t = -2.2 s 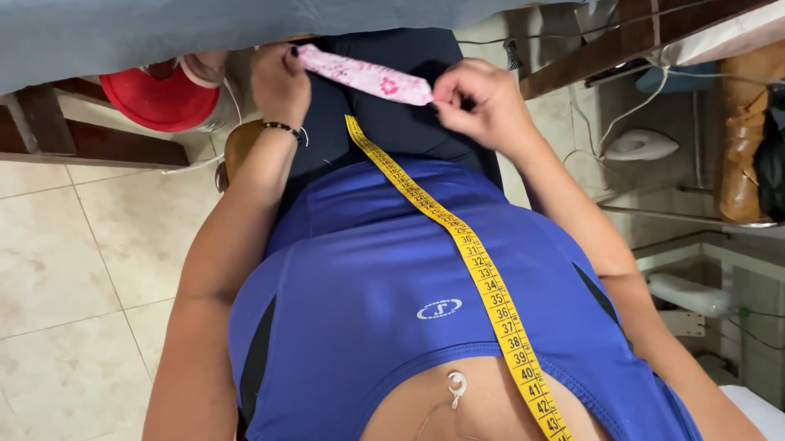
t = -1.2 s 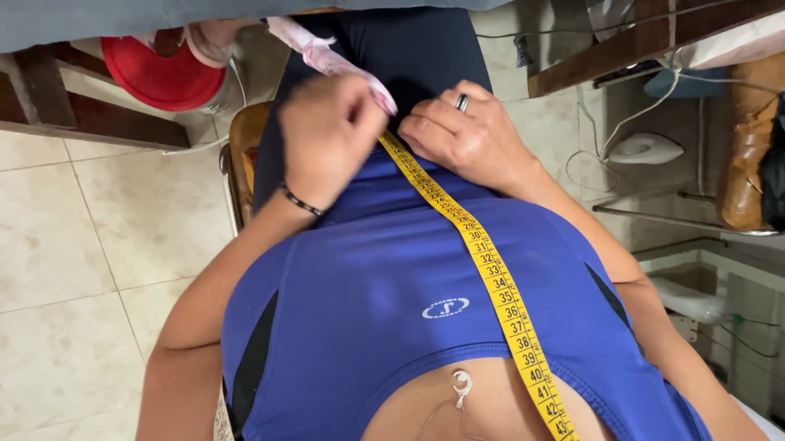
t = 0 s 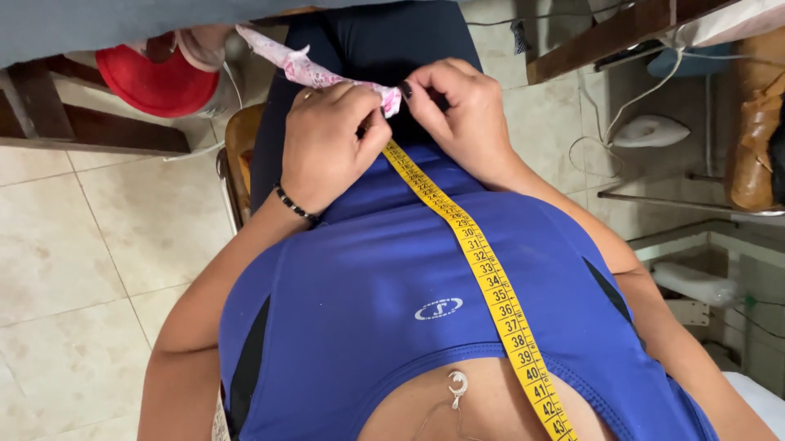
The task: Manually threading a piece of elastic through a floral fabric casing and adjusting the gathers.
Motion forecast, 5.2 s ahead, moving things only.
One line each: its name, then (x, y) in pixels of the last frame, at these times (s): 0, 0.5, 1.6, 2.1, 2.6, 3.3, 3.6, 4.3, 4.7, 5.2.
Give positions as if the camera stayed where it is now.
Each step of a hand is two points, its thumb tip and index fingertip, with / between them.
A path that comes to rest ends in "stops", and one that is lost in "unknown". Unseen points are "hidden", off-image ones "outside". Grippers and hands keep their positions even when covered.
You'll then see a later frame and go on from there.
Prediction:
pink floral fabric casing: (316, 75) (312, 70) (324, 71) (319, 56) (332, 59) (347, 67) (355, 77) (348, 41) (358, 10) (378, 39)
left hand: (374, 111)/(369, 122) (368, 107)/(360, 109) (381, 114)/(374, 128) (387, 83)/(383, 95) (304, 58)/(301, 48) (294, 44)/(296, 54) (287, 48)/(283, 45) (375, 123)/(387, 84) (416, 144)/(421, 119) (403, 117)/(391, 99)
right hand: (410, 84)/(413, 93) (399, 124)/(405, 130) (408, 95)/(417, 101) (411, 82)/(408, 77) (397, 72)/(401, 71) (433, 103)/(432, 96) (490, 108)/(494, 110) (427, 89)/(422, 82) (435, 68)/(431, 68) (457, 82)/(465, 58)

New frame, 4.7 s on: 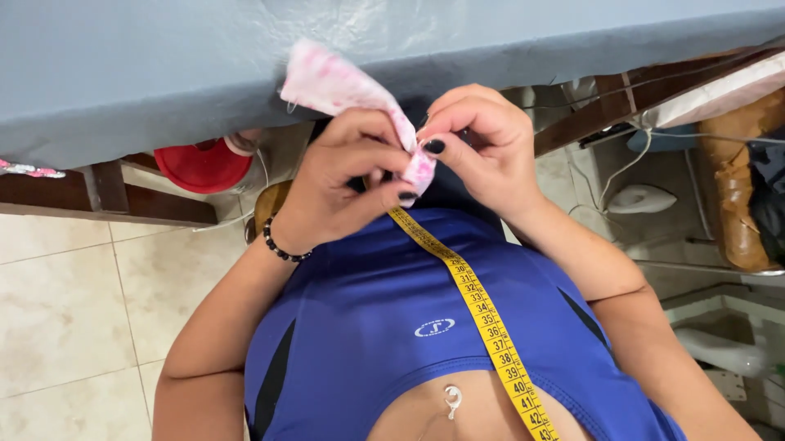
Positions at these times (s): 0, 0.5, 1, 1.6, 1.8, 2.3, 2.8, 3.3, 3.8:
pink floral fabric casing: (372, 100) (385, 118) (398, 106) (383, 122) (384, 113) (429, 196) (412, 183) (417, 188) (427, 203)
left hand: (413, 189)/(417, 171) (404, 171)/(395, 158) (395, 151)/(383, 140) (406, 172)/(387, 154) (413, 167)/(389, 142) (421, 209)/(423, 177) (403, 174)/(372, 150) (411, 164)/(390, 152) (422, 214)/(434, 147)
right hand: (426, 136)/(423, 137) (442, 145)/(447, 130) (426, 148)/(426, 145) (436, 156)/(428, 154) (435, 167)/(424, 158) (437, 152)/(425, 158) (447, 169)/(440, 172) (448, 173)/(439, 172) (425, 157)/(414, 161)

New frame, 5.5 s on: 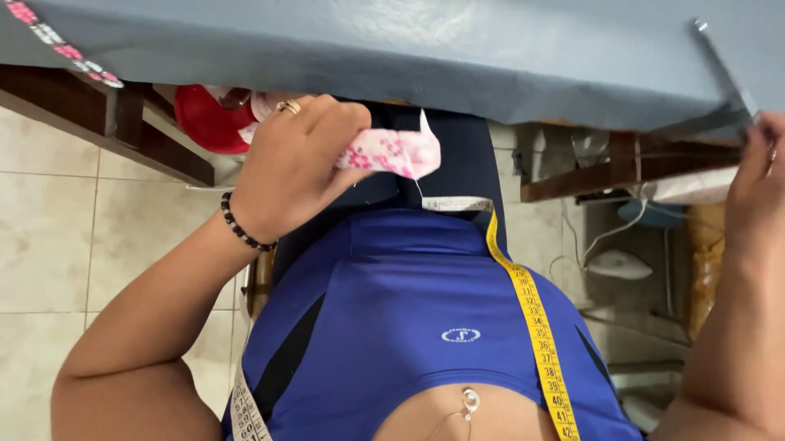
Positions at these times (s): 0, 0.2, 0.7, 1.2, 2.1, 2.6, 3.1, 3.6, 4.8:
pink floral fabric casing: (372, 151) (364, 149) (356, 149) (346, 163) (331, 168) (364, 183) (343, 91) (454, 72) (389, 11)
metal scissors: hidden (580, 180) (514, 207) (490, 202) (531, 181) (498, 219) (498, 211) hidden (493, 196)
left hand: (375, 157)/(358, 132) (383, 168)/(360, 124) (399, 127)/(399, 159) (395, 161)/(385, 182) (345, 190)/(319, 178) (406, 206)/(402, 177) (446, 176)/(448, 186) (522, 240)/(483, 221) outside

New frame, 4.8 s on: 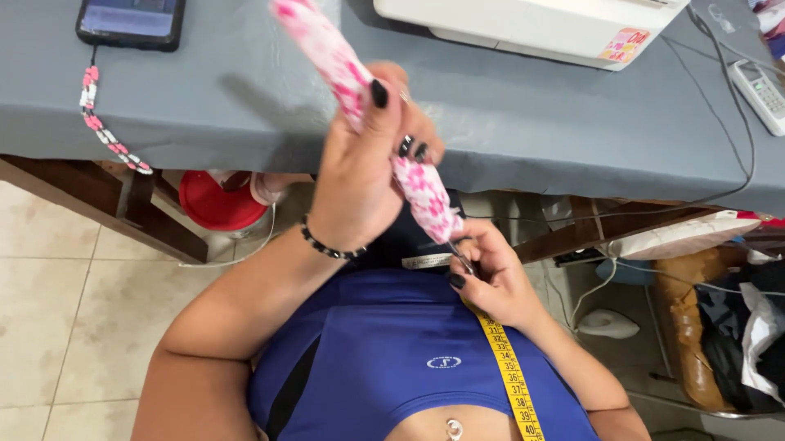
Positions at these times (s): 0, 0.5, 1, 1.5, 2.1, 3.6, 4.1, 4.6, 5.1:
pink floral fabric casing: (365, 116) (374, 107) (429, 127) (385, 134) (429, 165) (421, 195) (425, 205) (411, 184) (420, 193)
metal scissors: (459, 251) (454, 235) hidden hidden hidden hidden hidden hidden hidden
left hand: (391, 94)/(403, 107) (437, 153)/(440, 170) (474, 207)/(484, 205) (420, 126)/(407, 124) (480, 183)/(466, 182) (481, 208)/(487, 191) (442, 161)/(436, 138) (422, 153)/(401, 96) (474, 200)/(452, 121)
right hand: (461, 276)/(454, 230) (461, 258)/(465, 235) (461, 241)/(474, 215) (452, 264)/(456, 244) (458, 254)/(471, 240) (453, 254)/(484, 243) (452, 259)/(480, 237) (457, 260)/(482, 242) (456, 257)/(478, 243)

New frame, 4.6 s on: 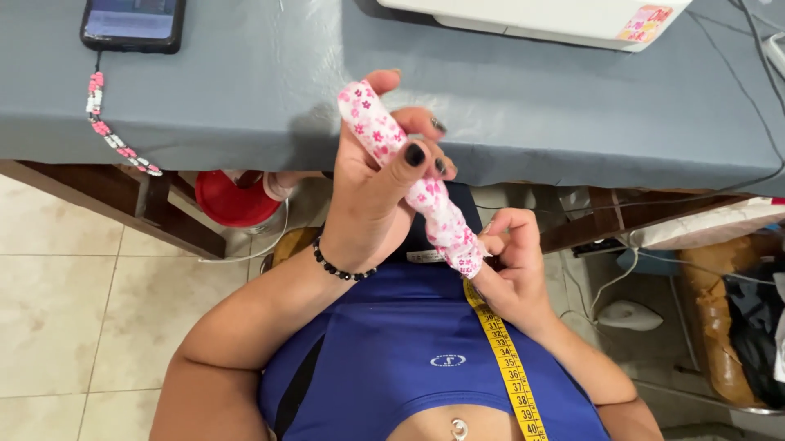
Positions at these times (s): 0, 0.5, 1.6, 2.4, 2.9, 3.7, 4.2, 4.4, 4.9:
pink floral fabric casing: (415, 181) (425, 190) (432, 198) (417, 235) (412, 244) (422, 238) (421, 234) (414, 227) (409, 229)
left hand: (421, 151)/(401, 90) (479, 197)/(456, 114) (488, 223)/(495, 206) (407, 240)/(414, 219) (404, 239)/(409, 233) (432, 251)/(414, 233) (412, 246)/(406, 257) (410, 236)/(406, 248) (415, 246)/(410, 257)

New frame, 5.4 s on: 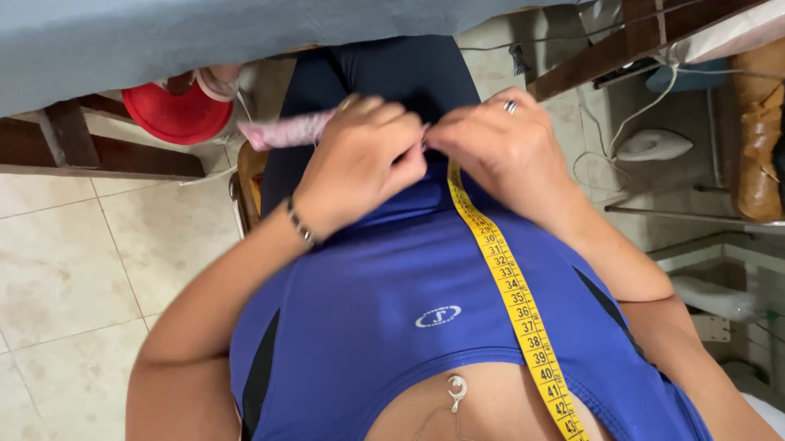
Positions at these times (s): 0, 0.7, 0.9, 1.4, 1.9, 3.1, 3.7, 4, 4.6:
pink floral fabric casing: (321, 126) (393, 76) (391, 87) (377, 126) (349, 128) (320, 141) (381, 172) (380, 170) (386, 185)
left hand: (413, 138)/(398, 153) (370, 91)/(366, 61) (345, 67)/(339, 77) (321, 120)/(319, 125) (393, 164)/(385, 171) (409, 152)/(395, 166) (407, 185)/(408, 156) (406, 180)/(412, 155) (414, 206)/(402, 154)
right hand: (432, 135)/(431, 134) (453, 117)/(452, 114) (466, 126)/(469, 122) (466, 124)/(471, 126) (413, 149)/(427, 161) (412, 156)/(408, 143) (436, 162)/(440, 146) (433, 174)/(434, 169) (453, 187)/(462, 178)

